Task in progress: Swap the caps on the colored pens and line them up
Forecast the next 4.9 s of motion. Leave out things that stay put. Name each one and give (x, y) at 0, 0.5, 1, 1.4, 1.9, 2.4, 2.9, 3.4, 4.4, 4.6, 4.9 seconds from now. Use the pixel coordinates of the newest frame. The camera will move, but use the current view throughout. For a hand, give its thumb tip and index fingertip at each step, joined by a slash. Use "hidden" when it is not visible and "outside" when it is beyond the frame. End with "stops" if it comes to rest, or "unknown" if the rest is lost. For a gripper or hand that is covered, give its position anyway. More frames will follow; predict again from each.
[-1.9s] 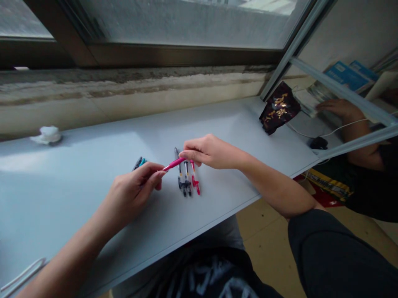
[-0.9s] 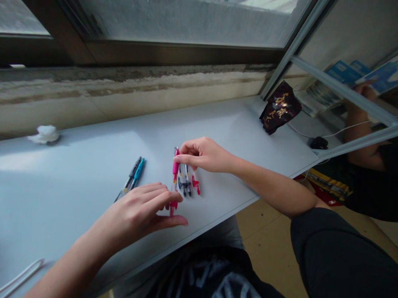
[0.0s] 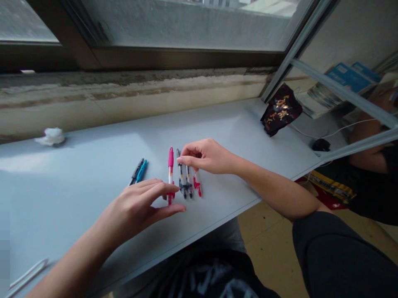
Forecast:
teal pen: (138, 179) (138, 179) (138, 179) (138, 179) (138, 179) (138, 179) (138, 179) (138, 179) (143, 185) (142, 184) (164, 186)
left hand: (181, 206)/(177, 195) (181, 201)/(176, 193) (182, 200)/(175, 194) (180, 200)/(175, 194) (181, 201)/(174, 194) (181, 198)/(173, 197) (182, 197)/(182, 192) (180, 192)/(179, 183) (150, 177)/(135, 187) (149, 176)/(138, 185) (167, 181)/(166, 182)
right hand: (174, 163)/(183, 167) (175, 163)/(183, 167) (175, 164)/(184, 167) (178, 166)/(185, 164) (178, 162)/(184, 161) (178, 165)/(184, 164) (178, 166)/(185, 166) (178, 166)/(185, 166) (177, 171)/(183, 170) (177, 171)/(184, 171) (170, 179)/(191, 176)

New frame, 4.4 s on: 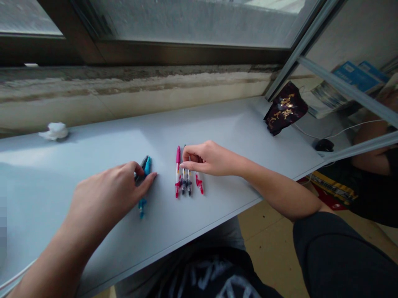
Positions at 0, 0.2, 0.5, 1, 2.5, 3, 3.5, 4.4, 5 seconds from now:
teal pen: (145, 181) (145, 180) (166, 182) (179, 170) (171, 168) (174, 164) (174, 160) (173, 171) (169, 170)
left hand: (152, 173)/(137, 183) (151, 172)/(140, 181) (169, 178)/(168, 178) (173, 180)/(175, 182) (166, 179)/(156, 191) (164, 176)/(165, 180) (167, 174)/(170, 173) (167, 175)/(172, 178) (165, 171)/(166, 185)
right hand: (179, 168)/(185, 167) (179, 168)/(186, 168) (173, 176)/(194, 173) (175, 151)/(194, 168) (181, 158)/(183, 154) (187, 160)/(192, 151) (183, 145)/(192, 136) (174, 164)/(192, 161) (181, 168)/(185, 163)

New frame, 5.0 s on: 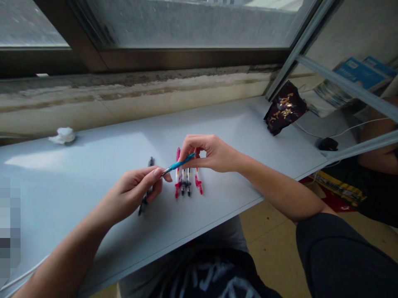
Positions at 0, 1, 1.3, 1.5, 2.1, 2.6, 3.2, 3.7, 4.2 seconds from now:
teal pen: (167, 171) (163, 169) (162, 170) (169, 176) (180, 178) (181, 177) (172, 168) (169, 168) (168, 167)
left hand: (164, 172)/(166, 185) (167, 173)/(166, 169) (166, 173)/(165, 169) (173, 184)/(175, 164) (186, 210)/(188, 204) (186, 208)/(189, 202) (181, 197)/(182, 193) (180, 196)/(179, 186) (179, 195)/(177, 183)
right hand: (179, 169)/(183, 164) (177, 161)/(186, 162) (174, 156)/(201, 167) (173, 150)/(191, 160) (171, 161)/(191, 164) (170, 164)/(188, 164) (172, 161)/(185, 163) (174, 155)/(186, 159) (174, 155)/(187, 159)

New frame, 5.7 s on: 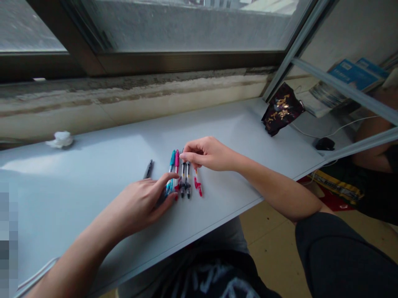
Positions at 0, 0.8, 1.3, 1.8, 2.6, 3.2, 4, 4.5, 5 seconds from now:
gray pen with black clip: (147, 175) (143, 189) (173, 182) (176, 174) (169, 167) (166, 166) (171, 170) (169, 162) (169, 160)
left hand: (174, 193)/(178, 179) (153, 179)/(135, 186) (173, 188)/(174, 191) unknown
right hand: (175, 159)/(186, 164) (176, 161)/(186, 165) (163, 192)/(185, 194) (171, 168)/(199, 179) (177, 167)/(185, 160) (181, 159)/(181, 153) (188, 160)/(193, 162) (186, 150)/(184, 142) (187, 137)/(188, 134)

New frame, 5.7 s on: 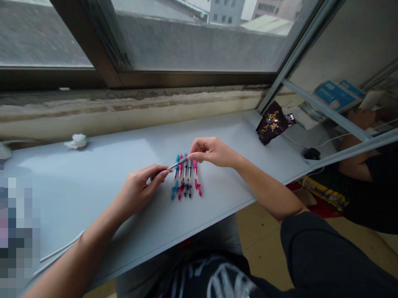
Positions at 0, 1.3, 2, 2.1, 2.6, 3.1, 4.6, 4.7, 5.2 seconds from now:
gray pen with black clip: (173, 166) (184, 182) (171, 170) (170, 172) (166, 172) (165, 175) (170, 176) stops
left hand: (168, 173)/(170, 174) (188, 210)/(190, 206) (177, 194)/(175, 194) (177, 194)/(176, 193) (174, 193)/(169, 192) (172, 197)/(169, 196) (174, 199)/(171, 199) (175, 199)/(170, 200) (178, 202)/(174, 197)
right hand: (186, 157)/(193, 157) (178, 158)/(194, 167) (191, 159)/(199, 166) (192, 162)/(201, 168) (193, 166)/(199, 169) (192, 166)/(199, 168) (189, 170)/(194, 170) (189, 171)/(192, 169) (189, 171)/(186, 167)

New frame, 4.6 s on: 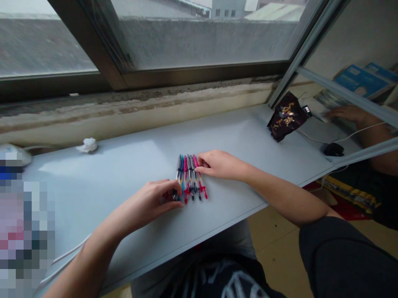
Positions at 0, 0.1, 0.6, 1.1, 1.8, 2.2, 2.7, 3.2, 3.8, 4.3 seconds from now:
teal pen: (182, 178) (182, 179) (182, 177) (178, 171) (178, 178) (178, 170) (179, 172) (180, 171) (180, 174) (173, 177)
gray pen with black clip: (177, 178) (178, 177) (179, 179) (179, 176) (171, 173) (173, 170) (175, 170) (175, 170) (175, 175) (169, 177)
gray pen with black clip: (190, 177) (191, 178) (190, 179) (189, 178) (188, 179) (187, 178) (190, 178) (189, 178) (188, 175) (182, 181)
gray pen with black clip: (195, 177) (196, 178) (196, 179) (194, 180) (199, 179) (192, 179) (196, 180) (195, 180) (194, 180) (186, 182)
left hand: (183, 202)/(179, 202) (183, 202)/(179, 202) (187, 205)/(183, 199) (189, 194)/(190, 185) (174, 185)/(175, 186) (187, 189)/(184, 189) (190, 190)/(194, 185) (192, 191)/(196, 183) (194, 192)/(195, 181) (190, 191)/(189, 182)
right hand: (197, 171)/(202, 171) (197, 171)/(200, 170) (197, 172)/(194, 168) (194, 178)/(192, 176) (198, 172)/(196, 170) (192, 179)/(191, 174) (197, 171)/(195, 169) (195, 176)/(187, 170) (201, 169)/(208, 170) (201, 170)/(202, 169)

